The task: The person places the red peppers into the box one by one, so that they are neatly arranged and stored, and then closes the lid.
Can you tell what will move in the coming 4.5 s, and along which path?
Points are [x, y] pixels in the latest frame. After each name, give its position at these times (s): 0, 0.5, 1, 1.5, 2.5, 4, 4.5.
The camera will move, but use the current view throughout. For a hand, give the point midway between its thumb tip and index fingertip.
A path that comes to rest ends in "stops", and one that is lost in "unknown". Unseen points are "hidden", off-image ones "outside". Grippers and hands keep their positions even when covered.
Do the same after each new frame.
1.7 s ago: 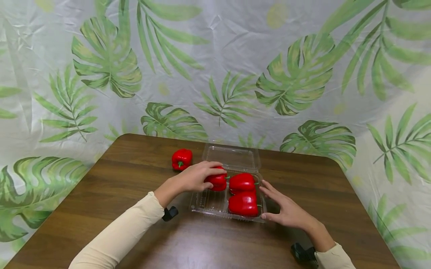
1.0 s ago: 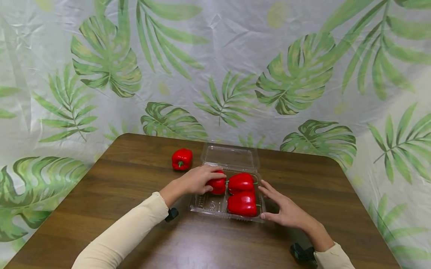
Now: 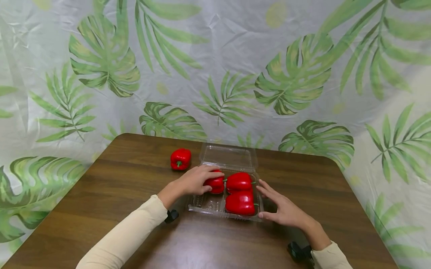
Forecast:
red bell pepper: [181, 159] [181, 159] [181, 159] [181, 159] [179, 160] [170, 167] [170, 166]
left hand: [221, 181] [221, 180] [204, 160] [186, 152] [182, 157] [176, 162] [175, 163]

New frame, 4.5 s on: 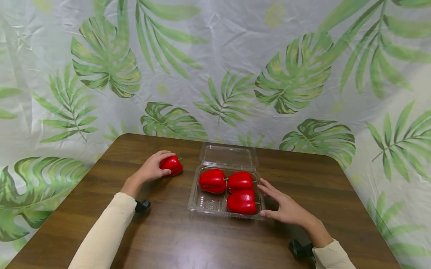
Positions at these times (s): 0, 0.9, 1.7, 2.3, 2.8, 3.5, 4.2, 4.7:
red bell pepper: [171, 166] [167, 165] [173, 167] [183, 169] [195, 177] [210, 192] [211, 199] [211, 199]
left hand: [176, 162] [173, 160] [178, 163] [189, 166] [203, 176] [215, 190] [219, 197] [219, 198]

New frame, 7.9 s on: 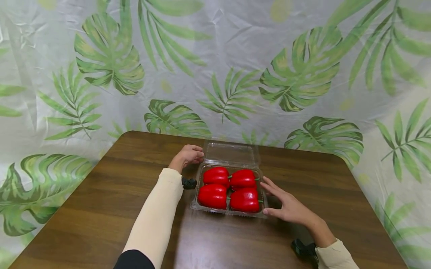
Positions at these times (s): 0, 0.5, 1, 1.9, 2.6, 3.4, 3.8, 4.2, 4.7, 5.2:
clear plastic clamshell box: [230, 180] [230, 179] [229, 175] stops
left hand: [207, 152] [206, 146] [206, 141] [206, 139] [209, 138] [208, 138] [206, 136] [204, 123] [204, 125] [203, 131]
right hand: [263, 194] [263, 195] [262, 195] [268, 150] [265, 141] [267, 141] [267, 143] [268, 144] [270, 137] [272, 137]

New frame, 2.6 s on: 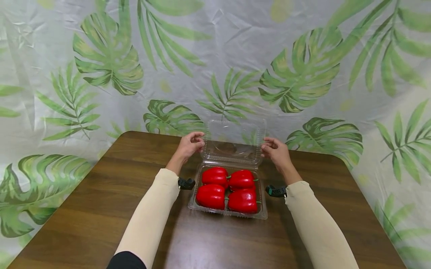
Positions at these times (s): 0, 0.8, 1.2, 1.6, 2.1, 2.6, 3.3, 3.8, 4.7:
left hand: [208, 139] [208, 138] [206, 137] [203, 124] [204, 126] [203, 131] [200, 139] [200, 144] [198, 159]
right hand: [265, 142] [266, 142] [267, 144] [267, 145] [269, 138] [271, 138] [272, 143] [273, 152] [271, 169]

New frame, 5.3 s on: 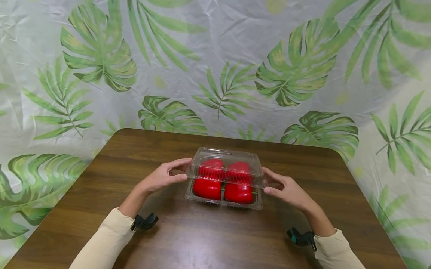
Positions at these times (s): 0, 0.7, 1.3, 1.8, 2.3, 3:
left hand: [193, 168] [194, 181] [195, 183] [197, 191] [197, 191] [196, 195]
right hand: [265, 178] [261, 191] [264, 189] [262, 201] stops

